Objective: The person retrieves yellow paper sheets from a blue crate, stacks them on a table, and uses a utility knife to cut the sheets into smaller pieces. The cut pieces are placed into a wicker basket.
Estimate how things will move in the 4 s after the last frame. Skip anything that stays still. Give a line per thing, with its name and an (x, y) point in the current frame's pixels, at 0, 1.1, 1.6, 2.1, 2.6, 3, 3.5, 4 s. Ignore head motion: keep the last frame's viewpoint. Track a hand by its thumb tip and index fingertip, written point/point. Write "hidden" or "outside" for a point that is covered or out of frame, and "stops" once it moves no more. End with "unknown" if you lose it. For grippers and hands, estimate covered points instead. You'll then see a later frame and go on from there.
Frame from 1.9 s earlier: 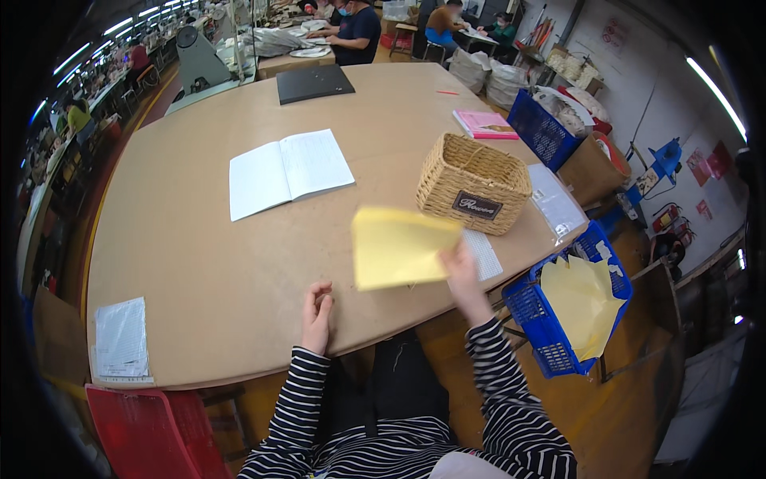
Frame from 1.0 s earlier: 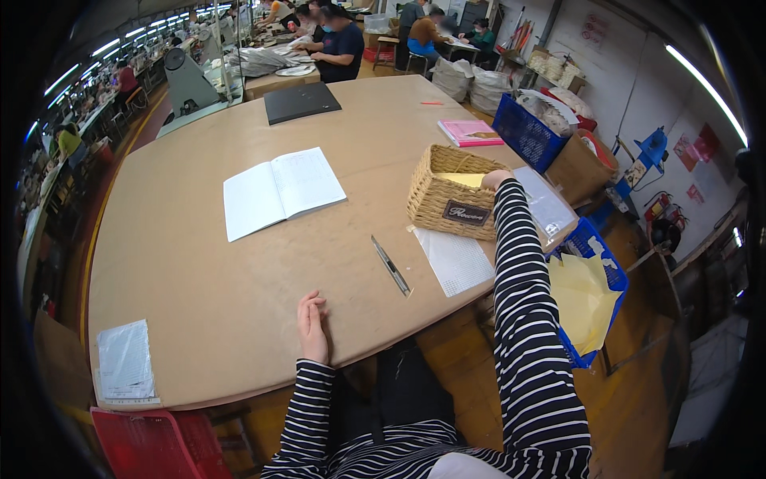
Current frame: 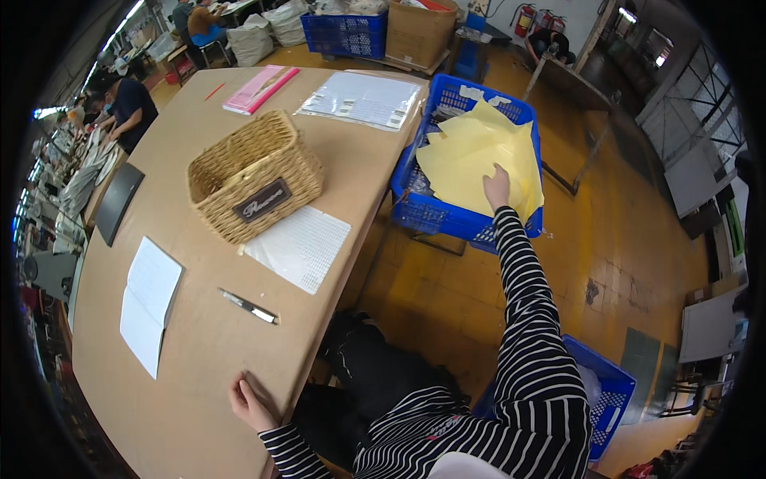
large yellow paper sheets: (481, 156) (489, 167) (491, 108) (297, 348) (255, 375) (259, 364) (252, 351) (252, 351)
left hand: (240, 381)/(242, 375) (246, 383)/(248, 383) (254, 380)/(255, 377) (208, 443)/(215, 401) outside/(226, 451) (233, 436)/(228, 426) (213, 429)/(208, 421) (217, 435)/(213, 422)
right hand: (485, 176)/(494, 163) (520, 188)/(518, 184) (503, 174)/(496, 150) (341, 359)/(319, 360) (329, 364)/(305, 373) (320, 345)/(292, 354) (436, 208)/(435, 187) (502, 211)/(505, 218)

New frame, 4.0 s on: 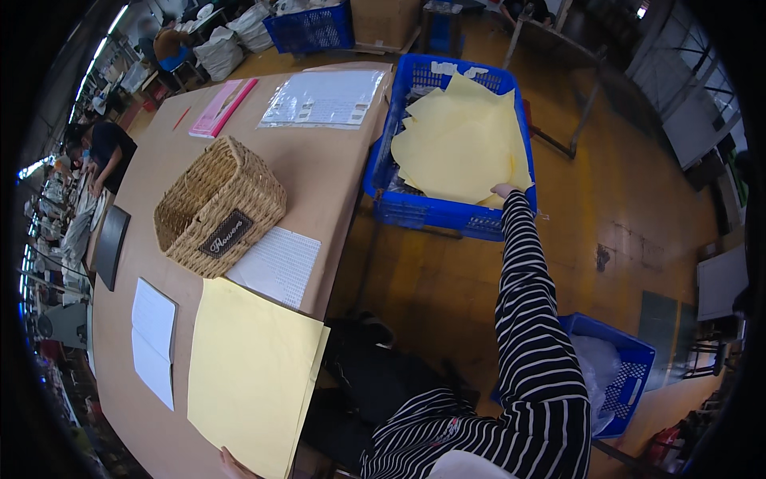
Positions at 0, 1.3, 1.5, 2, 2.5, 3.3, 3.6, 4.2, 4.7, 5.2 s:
large yellow paper sheets: hidden (511, 155) (511, 154) (516, 134) (224, 256) (249, 360) (260, 368) stops
left hand: (233, 455)/(228, 443) (232, 457)/(223, 444) (236, 459)/(226, 446) (226, 442)/(216, 436) (229, 463)/(220, 448) (263, 451)/(246, 439) (253, 454)/(239, 441) unknown
right hand: (494, 188)/(498, 195) (490, 192)/(491, 194) (489, 184)/(490, 183) (526, 137)/(527, 124) (309, 328)/(297, 334) (319, 327)/(316, 326) (342, 318)/(339, 308) (494, 202)/(501, 177) (491, 200)/(501, 188) (488, 195)/(499, 187)

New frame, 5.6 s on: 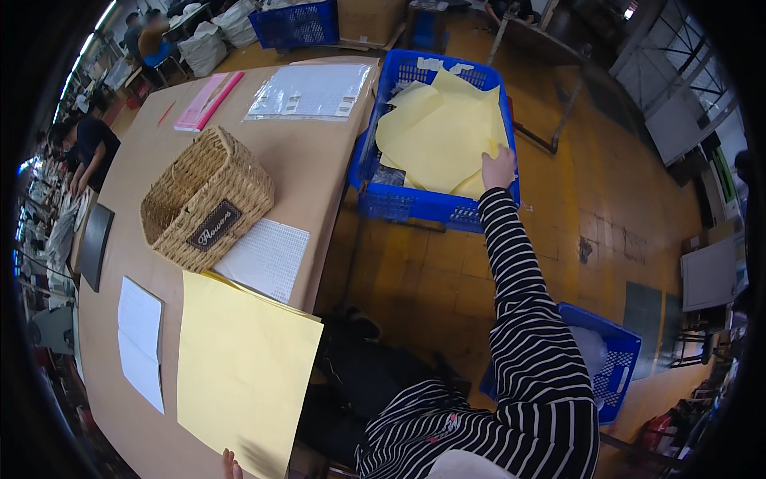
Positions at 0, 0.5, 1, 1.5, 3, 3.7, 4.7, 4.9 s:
large yellow paper sheets: hidden (486, 149) (480, 156) (473, 158) (276, 425) (269, 403) (246, 371) (233, 368)
right hand: (484, 157)/(502, 146) (487, 181)/(494, 173) (478, 204)/(483, 200) (478, 186)/(487, 175) (340, 376)/(335, 375) (278, 324)/(259, 311) (257, 293)/(255, 285) (303, 235)/(299, 229)

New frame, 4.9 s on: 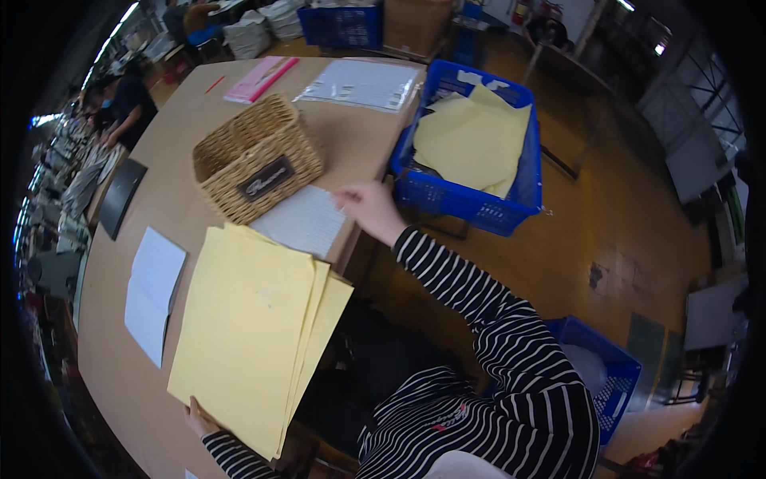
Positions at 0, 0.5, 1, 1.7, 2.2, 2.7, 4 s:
large yellow paper sheet: hidden hidden hidden (504, 150) (496, 139) (527, 121) (223, 377)
large creased yellow paper sheets: hidden hidden hidden (504, 150) (501, 136) (530, 121) (240, 340)
right hand: (346, 200)/(342, 195) (509, 172)/(510, 180) (507, 160)/(506, 166) (490, 147)/(490, 154) (512, 131)/(497, 133) (534, 119)/(531, 102) (285, 407)/(223, 353)

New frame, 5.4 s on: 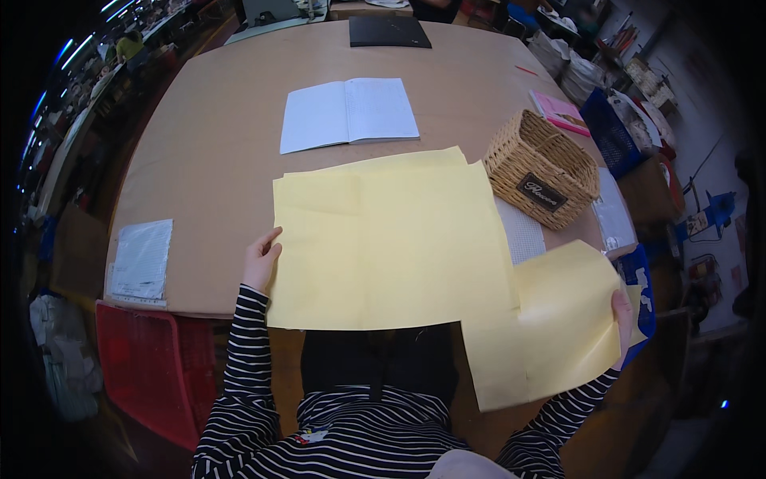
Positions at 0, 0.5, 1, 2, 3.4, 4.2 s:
large creased yellow paper sheets: (553, 326) (554, 295) (404, 262) (384, 241) (358, 165) (349, 171)
left hand: (280, 246)/(280, 229) (350, 307)/(370, 287) (372, 308)/(381, 291) (265, 256)/(263, 237) (224, 214)/(211, 192) (215, 206)/(216, 190)
right hand: (615, 293)/(600, 286) (625, 303)/(619, 275) (480, 283)/(506, 245) (500, 237)/(495, 232) (490, 204)/(497, 177) (484, 213)/(489, 188)

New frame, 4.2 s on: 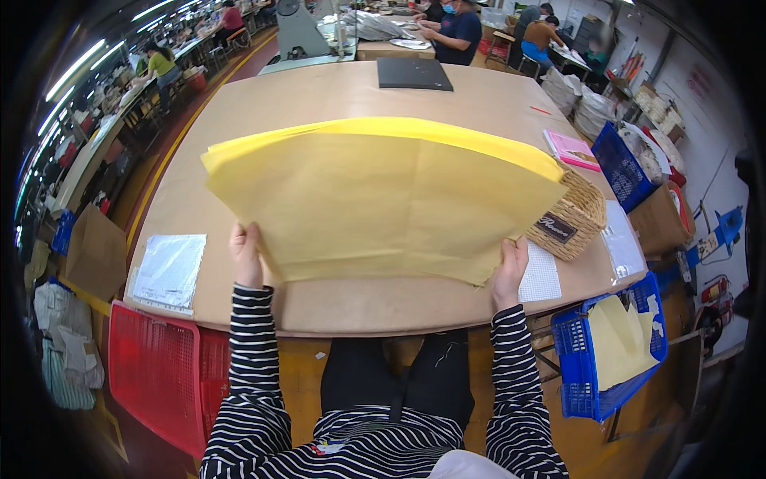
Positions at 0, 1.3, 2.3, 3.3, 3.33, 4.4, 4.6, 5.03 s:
large creased yellow paper sheets: (383, 204) (368, 185) (369, 212) (371, 237) (373, 238) (373, 292) (398, 284) (392, 295)
left hand: (254, 225)/(256, 211) (237, 223)/(236, 211) (260, 242)/(264, 228) (334, 249)/(336, 251) (343, 252)/(344, 256) (326, 292)/(330, 283) (295, 295)/(302, 286) (300, 292)/(305, 282)
right hand: (502, 245)/(506, 222) (502, 233)/(513, 215) (490, 253)/(497, 232) (407, 268)/(402, 237) (393, 270)/(386, 239) (414, 293)/(413, 277) (507, 267)/(497, 260) (489, 298)/(483, 293)

